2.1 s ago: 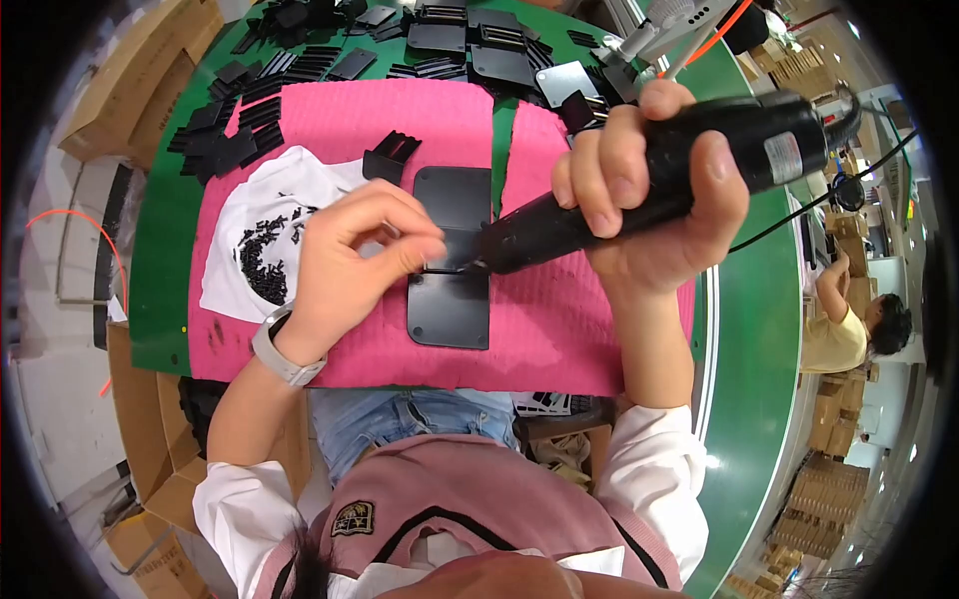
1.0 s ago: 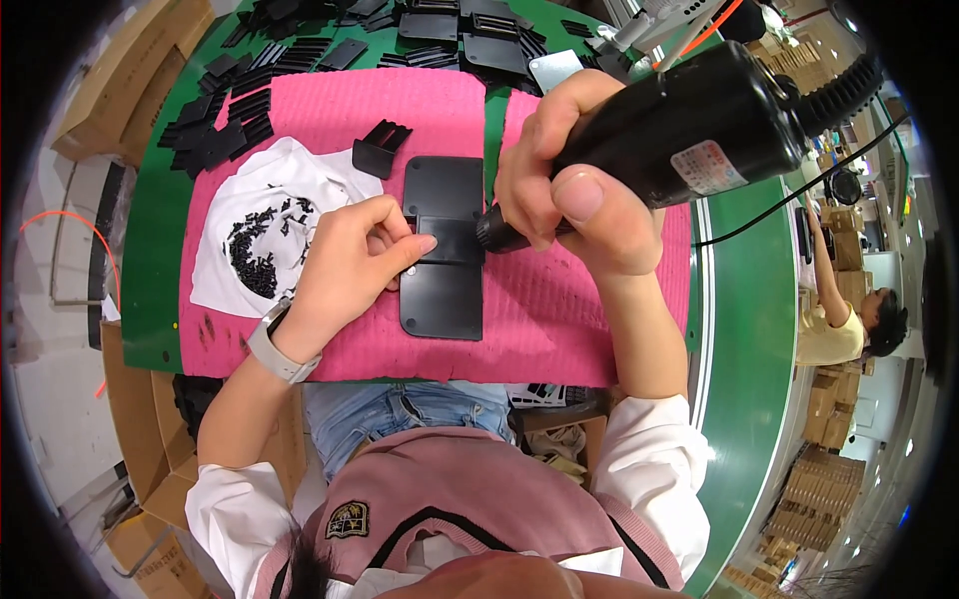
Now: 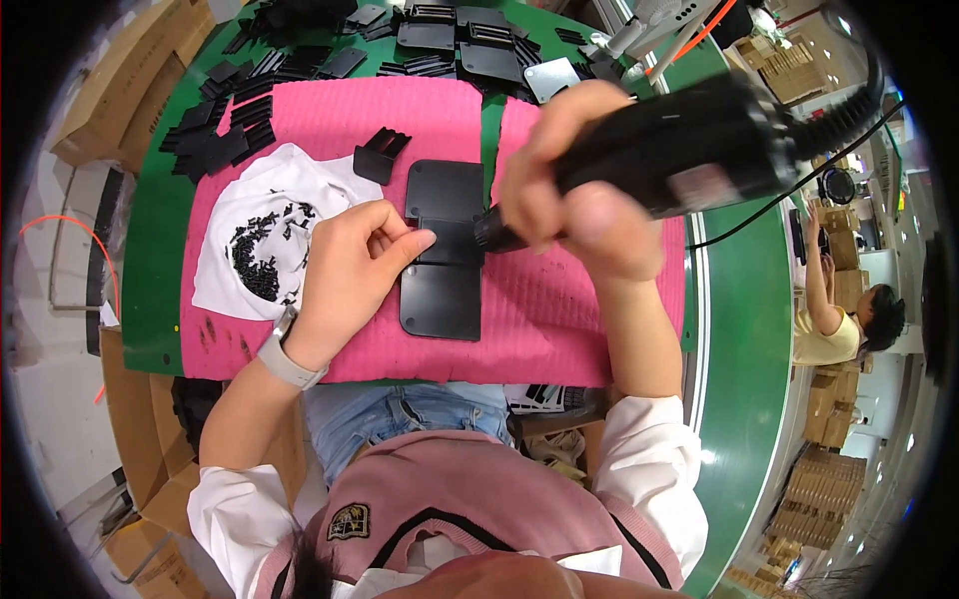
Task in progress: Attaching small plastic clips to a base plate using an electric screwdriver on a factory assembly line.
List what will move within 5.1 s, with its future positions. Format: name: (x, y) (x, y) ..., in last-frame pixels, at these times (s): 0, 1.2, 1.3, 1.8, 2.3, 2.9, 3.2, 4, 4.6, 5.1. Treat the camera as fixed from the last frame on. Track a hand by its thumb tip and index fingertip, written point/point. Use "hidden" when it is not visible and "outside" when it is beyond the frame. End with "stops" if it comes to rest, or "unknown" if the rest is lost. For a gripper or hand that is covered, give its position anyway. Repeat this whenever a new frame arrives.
black electric screwdriver: (644, 159) (606, 155) (607, 152) (582, 129) (570, 113) (544, 173) (660, 204) (675, 222) stops
black base plate: (444, 247) (440, 250) (440, 250) (444, 253) (445, 257) (445, 258) (452, 251) (383, 290) (134, 416) hidden
black base plate: (489, 42) (489, 42) (489, 42) (489, 42) (489, 42) (489, 42) (489, 42) (489, 42) (489, 42) (475, 22)
left hand: (422, 238)/(398, 250) (400, 219)/(404, 220) (408, 231)/(416, 215) (427, 244)/(416, 224) (424, 246)/(411, 227) (427, 236)/(415, 218) (445, 283)/(411, 203) (355, 291)/(356, 260) (114, 423)/(118, 402) (135, 401)/(137, 389)
right hand: (573, 207)/(542, 141) (759, 151)/(645, 38) (751, 126)/(644, 29) (491, 157)/(472, 108) (467, 159)/(459, 122) (418, 266)/(426, 178) (626, 201)/(634, 144) (381, 337)/(398, 296) (459, 96)/(480, 32) (491, 37)/(531, 24)

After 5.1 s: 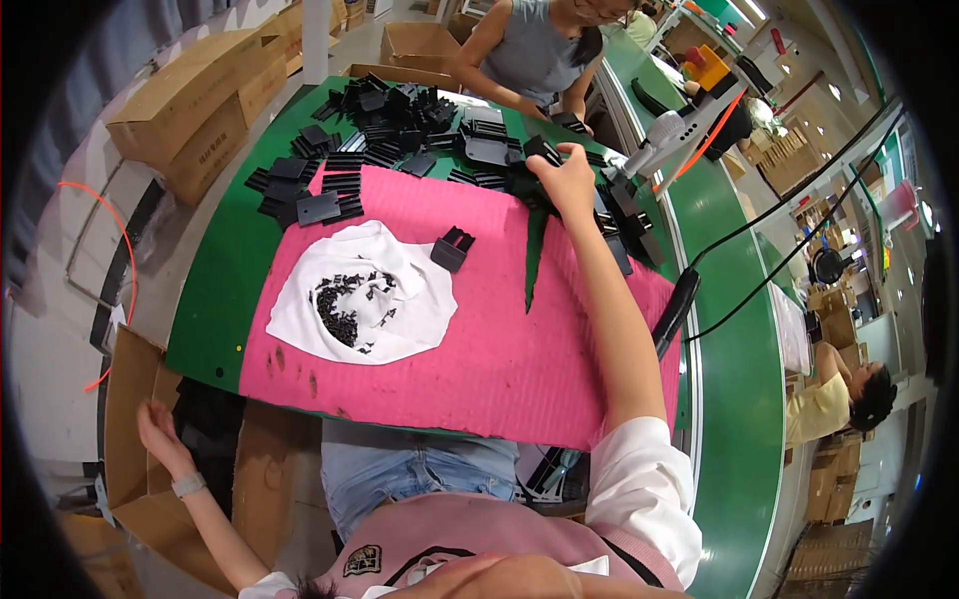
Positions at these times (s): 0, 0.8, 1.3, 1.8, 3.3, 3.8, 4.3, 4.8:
black base plate: (539, 157) (417, 237) (377, 226) (381, 232) (404, 234) (390, 233) (401, 242) (410, 225)
black pronged plastic clip: hidden hidden hidden (493, 120) (461, 171) (421, 184) stops
black pronged plastic clip: hidden hidden hidden hidden hidden (530, 199) (532, 194) (427, 206)
left hand: (143, 408)/(147, 398) (399, 226)/(398, 204) (350, 208)/(360, 186) (352, 214)/(363, 194) (382, 227)/(391, 204) (360, 216)/(378, 195) (375, 226)/(394, 200) (398, 227)/(398, 202)
right hand: (534, 159)/(564, 149) (443, 263)/(446, 217) (447, 150)/(443, 139) (510, 126)/(502, 123) (475, 167)/(471, 159) (553, 165)/(548, 144) (549, 201)/(541, 168) (455, 203)/(459, 183)

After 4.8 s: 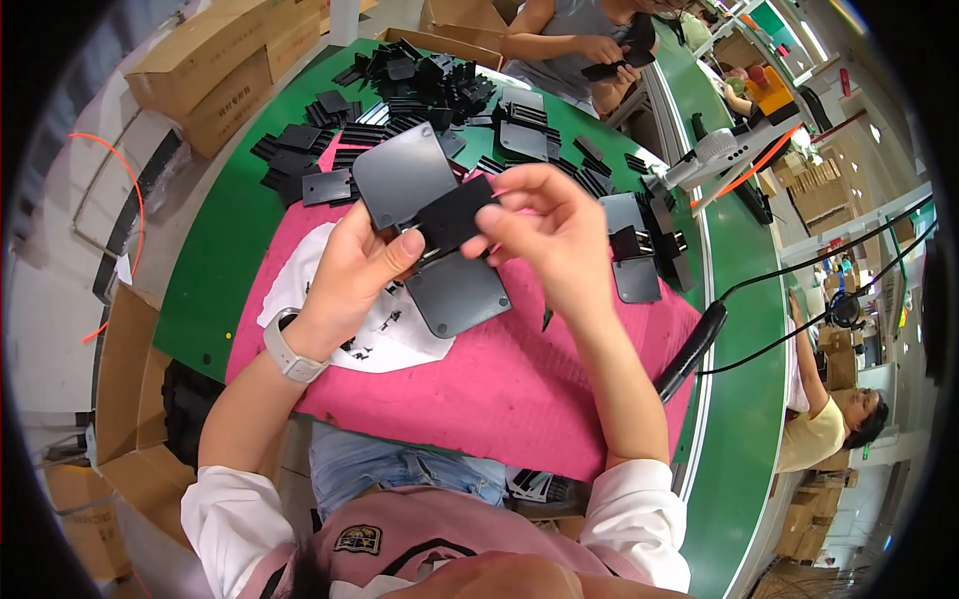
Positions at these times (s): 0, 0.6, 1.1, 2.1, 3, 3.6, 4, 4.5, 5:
black electric screwdriver: (691, 350) (691, 350) (691, 350) (730, 305) (711, 324) (703, 310) (685, 307) (683, 310) (677, 316)
black base plate: (432, 232) (456, 290) (524, 345) (537, 350) (537, 350) (525, 347) (527, 353) stops
black pronged plastic clip: (456, 214) (462, 286) (530, 345) (541, 348) (541, 348) (527, 343) stops
left hand: (418, 230)/(422, 194) (448, 289)/(459, 237) (355, 285)/(353, 269) (515, 303)/(516, 307) (523, 324)/(519, 318) (514, 333)/(492, 302) (510, 332)/(495, 310) stops
right hand: (489, 209)/(496, 184) (478, 303)/(479, 241) (554, 337)/(562, 333) (760, 323)/(735, 226) (778, 314)/(743, 249) (655, 302)/(643, 247) (604, 324)/(614, 275) (593, 330)/(602, 278) (578, 353)/(587, 295)

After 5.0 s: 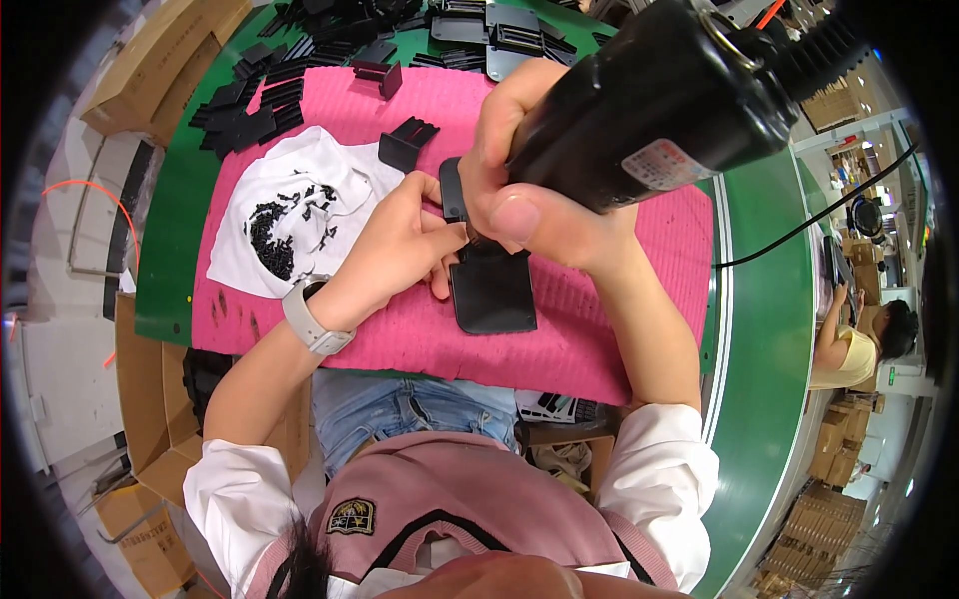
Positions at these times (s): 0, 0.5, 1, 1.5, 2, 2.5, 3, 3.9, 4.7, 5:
black electric screwdriver: (622, 123) (614, 128) (702, 198) (681, 188) (689, 186) (674, 168) (707, 151) (682, 142) (718, 248) (718, 248)
black base plate: (487, 247) (489, 249) (484, 245) (484, 245) (484, 245) (484, 245) (491, 244) (493, 242) (568, 218) (452, 252)
black pronged plastic clip: (491, 244) (492, 245) (493, 241) (493, 241) (493, 241) (493, 241) (493, 241) (496, 237) (484, 270) (477, 290)
left hand: (466, 230)/(449, 210) (473, 228)/(451, 210) (376, 197)/(375, 183) (297, 193)/(285, 194) (442, 242)/(439, 239) (450, 262)/(444, 255) (468, 277)/(452, 213) (454, 266)/(455, 221) (545, 244)/(529, 203) (413, 178)/(438, 182)
right hand: (477, 207)/(497, 136) (478, 227)/(484, 136) (649, 345)/(583, 157) (566, 349)/(541, 167) (835, 205)/(744, 74) (774, 203)/(658, 76) (695, 158)/(631, 86) (601, 180)/(586, 139) (608, 246)/(618, 192) (561, 313)/(487, 267)

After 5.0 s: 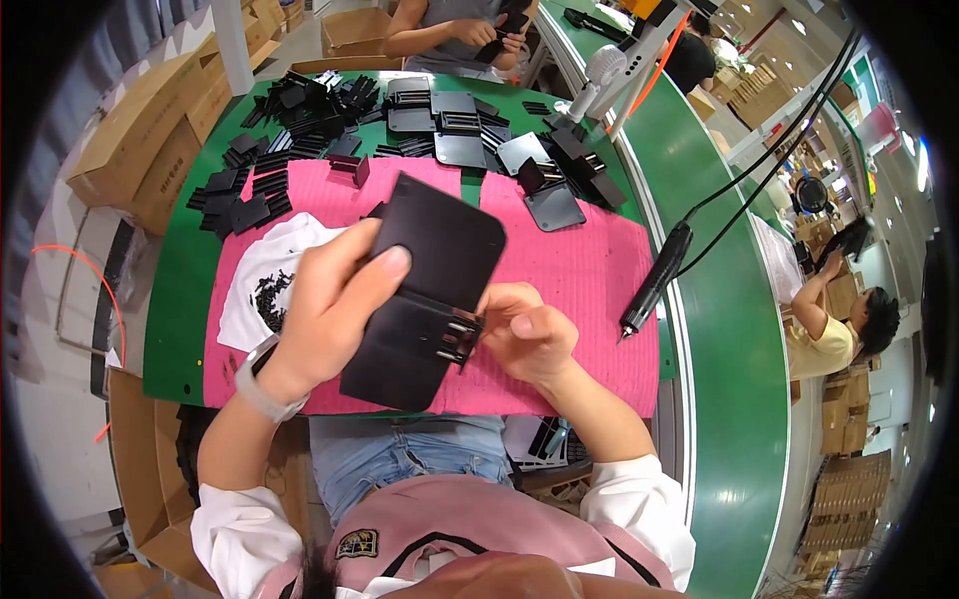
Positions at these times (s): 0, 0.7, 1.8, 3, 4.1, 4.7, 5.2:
black electric screwdriver: (656, 279) (656, 279) (656, 279) (656, 279) (656, 279) (656, 279) (632, 244)
black base plate: (539, 180) (538, 178) (424, 261) (387, 244) (417, 301) (438, 318) (438, 318)
black pronged plastic clip: hidden hidden (503, 159) (451, 252) (422, 298) (443, 314) (443, 314)
left hand: (392, 245)/(408, 248) (143, 462)/(151, 463) (404, 260)/(418, 225) (373, 245)/(377, 216) (275, 291)/(276, 272) (269, 273)/(263, 270) (354, 254)/(365, 266)
right hand: (512, 333)/(451, 308) (524, 194)/(561, 157) (504, 172)/(504, 142) (455, 267)/(469, 245) (449, 311)/(440, 294) (545, 263)/(545, 240) (621, 243)/(632, 230)

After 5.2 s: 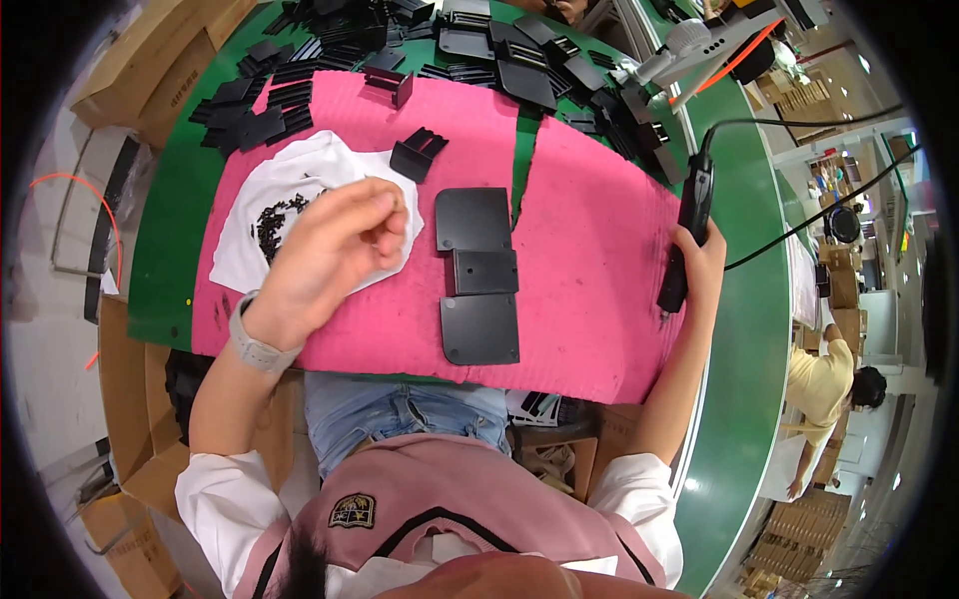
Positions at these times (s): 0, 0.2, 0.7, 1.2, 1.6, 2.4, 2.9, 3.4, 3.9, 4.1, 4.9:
black electric screwdriver: (686, 232) (732, 203) (726, 238) (679, 188) (659, 208) (578, 240) (652, 248) (633, 217) (651, 216) (652, 224) (692, 228)
left hand: (387, 192)/(398, 207) (447, 214)/(457, 236) (451, 225)/(465, 232) (430, 233)/(420, 223) (455, 264)/(439, 244) (451, 258)/(433, 239) (429, 227)/(425, 215) (430, 216)/(459, 220) (434, 236)/(447, 227) (440, 243)/(456, 236) (467, 291)/(455, 225)
right hand: (674, 227)/(685, 215) (736, 225)/(718, 131) (826, 277)/(758, 142) (723, 200)/(624, 118) (569, 276)/(537, 183) (495, 344)/(482, 232) (675, 311)/(607, 189) (720, 253)/(635, 150) (765, 237)/(695, 139) (764, 240)/(695, 148) (750, 226)/(685, 168)

